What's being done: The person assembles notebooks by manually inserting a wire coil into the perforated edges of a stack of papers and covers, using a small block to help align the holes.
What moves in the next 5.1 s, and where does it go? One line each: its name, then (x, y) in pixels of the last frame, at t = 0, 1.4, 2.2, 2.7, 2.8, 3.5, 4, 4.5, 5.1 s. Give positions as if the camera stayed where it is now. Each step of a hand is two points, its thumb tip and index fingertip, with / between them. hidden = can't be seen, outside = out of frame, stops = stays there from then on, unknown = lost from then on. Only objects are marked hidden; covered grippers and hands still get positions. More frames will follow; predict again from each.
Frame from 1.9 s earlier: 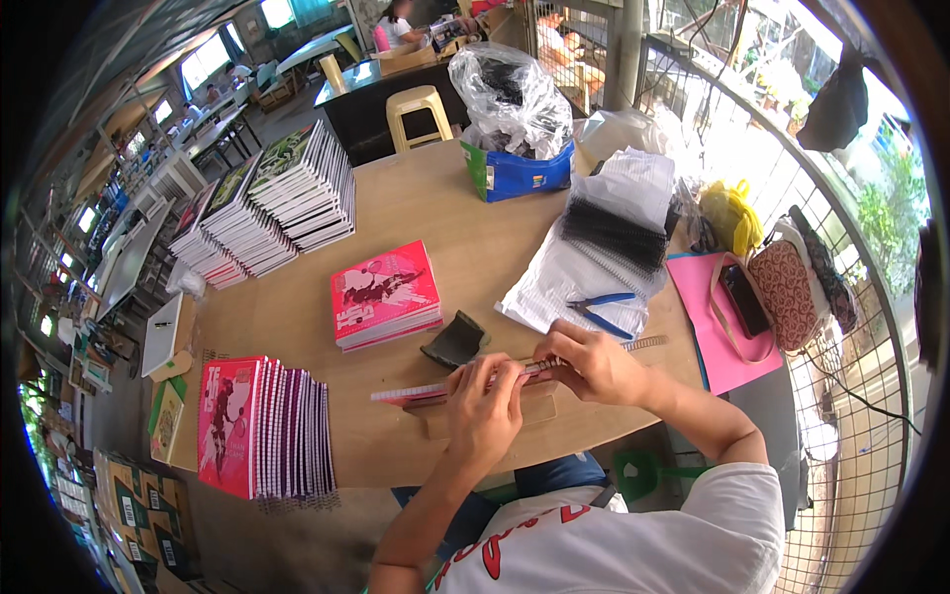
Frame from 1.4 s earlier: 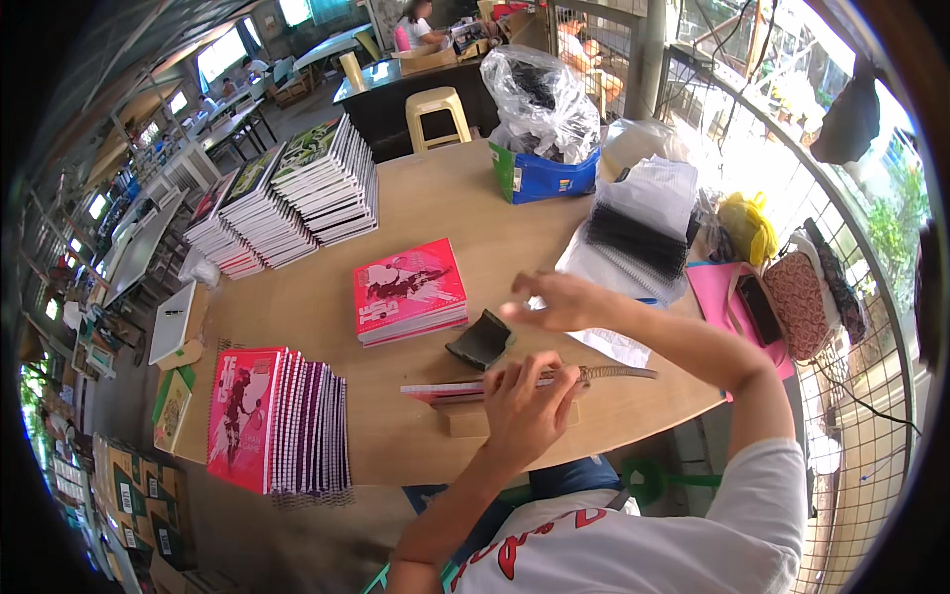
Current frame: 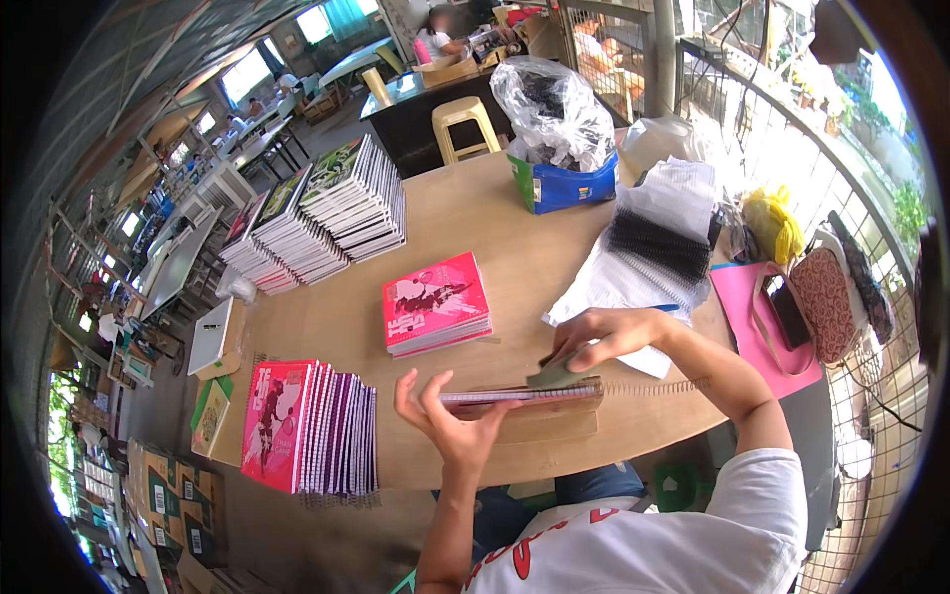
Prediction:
left hand: (519, 391)/(463, 376) (517, 389)/(484, 383) (463, 389)/(446, 385) (460, 391)/(447, 385) (461, 392)/(447, 386) (464, 396)/(434, 376) (463, 389)/(449, 375) (468, 386)/(435, 358) (255, 296)/(255, 299)
right hand: (582, 364)/(557, 364) (578, 355)/(559, 355) (525, 367)/(528, 357) (508, 369)/(505, 361) (503, 364)/(506, 355) (502, 368)/(487, 349) (622, 325)/(616, 292) (472, 374)/(454, 365) (628, 288)/(621, 257)

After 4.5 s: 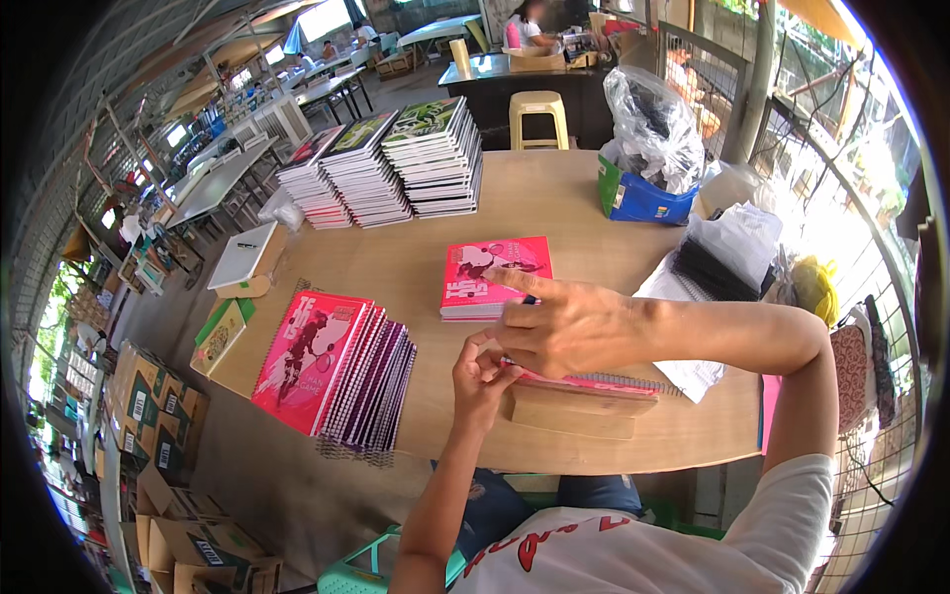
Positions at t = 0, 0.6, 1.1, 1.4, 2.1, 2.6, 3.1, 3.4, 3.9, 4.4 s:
left hand: (523, 365)/(497, 329) (337, 214)/(333, 217) (367, 297)/(363, 291) (502, 279)/(521, 265) (540, 249)/(522, 237) (444, 344)/(429, 319) (496, 379)/(505, 354) (502, 389)/(499, 357) (628, 388)/(631, 380) (625, 387)/(626, 382)
right hand: (544, 352)/(529, 339) (693, 310)/(695, 280) (689, 362)/(696, 334) (685, 339)/(692, 317) (630, 354)/(677, 268) (564, 364)/(541, 337) (692, 305)/(702, 292) (690, 300)/(691, 283) (672, 380)/(664, 363) (659, 391)/(652, 380)

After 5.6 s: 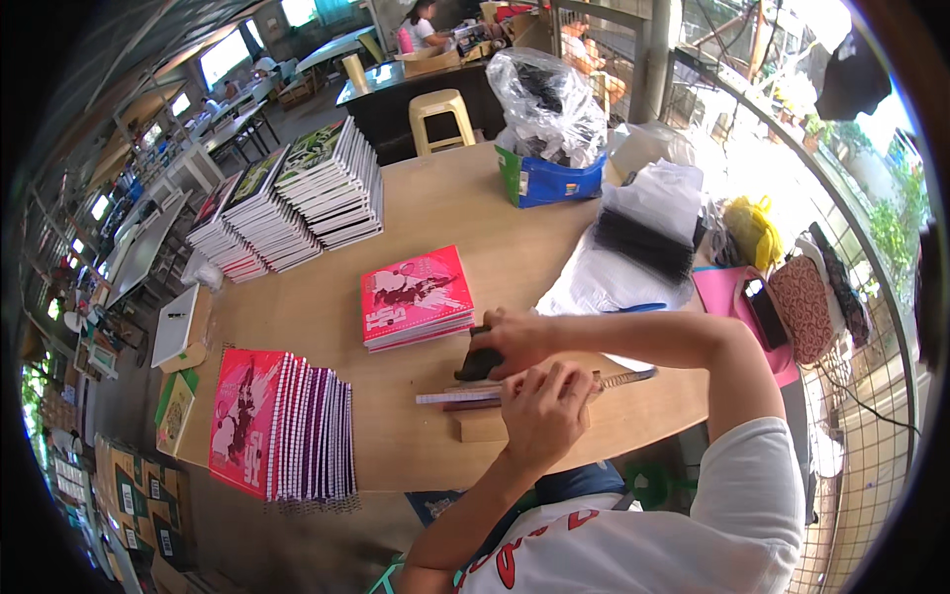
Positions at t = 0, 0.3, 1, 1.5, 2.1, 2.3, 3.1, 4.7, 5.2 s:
left hand: (599, 390)/(588, 371) (592, 380)/(587, 366) (580, 384)/(566, 377) (558, 387)/(543, 382) (512, 392)/(467, 387) (513, 390)/(469, 385) (511, 391)/(460, 365) (450, 389)/(439, 374) (455, 385)/(421, 351)
right hand: (498, 374)/(481, 342) (616, 334)/(593, 303) (628, 356)/(596, 332) (602, 354)/(584, 351) (574, 363)/(553, 352) (563, 364)/(542, 350) (520, 371)/(511, 355) (622, 318)/(626, 281) (464, 367)/(434, 364)

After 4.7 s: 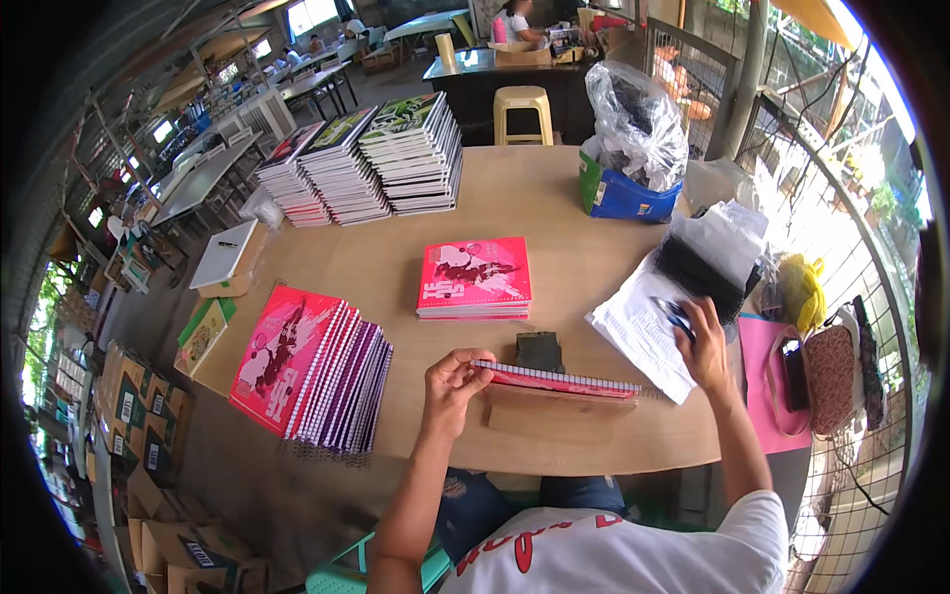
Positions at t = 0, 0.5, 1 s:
left hand: (493, 371)/(486, 355) (498, 369)/(473, 330) (499, 378)/(512, 347)
right hand: (666, 342)/(678, 308) (517, 352)/(490, 343) (647, 275)/(644, 240)

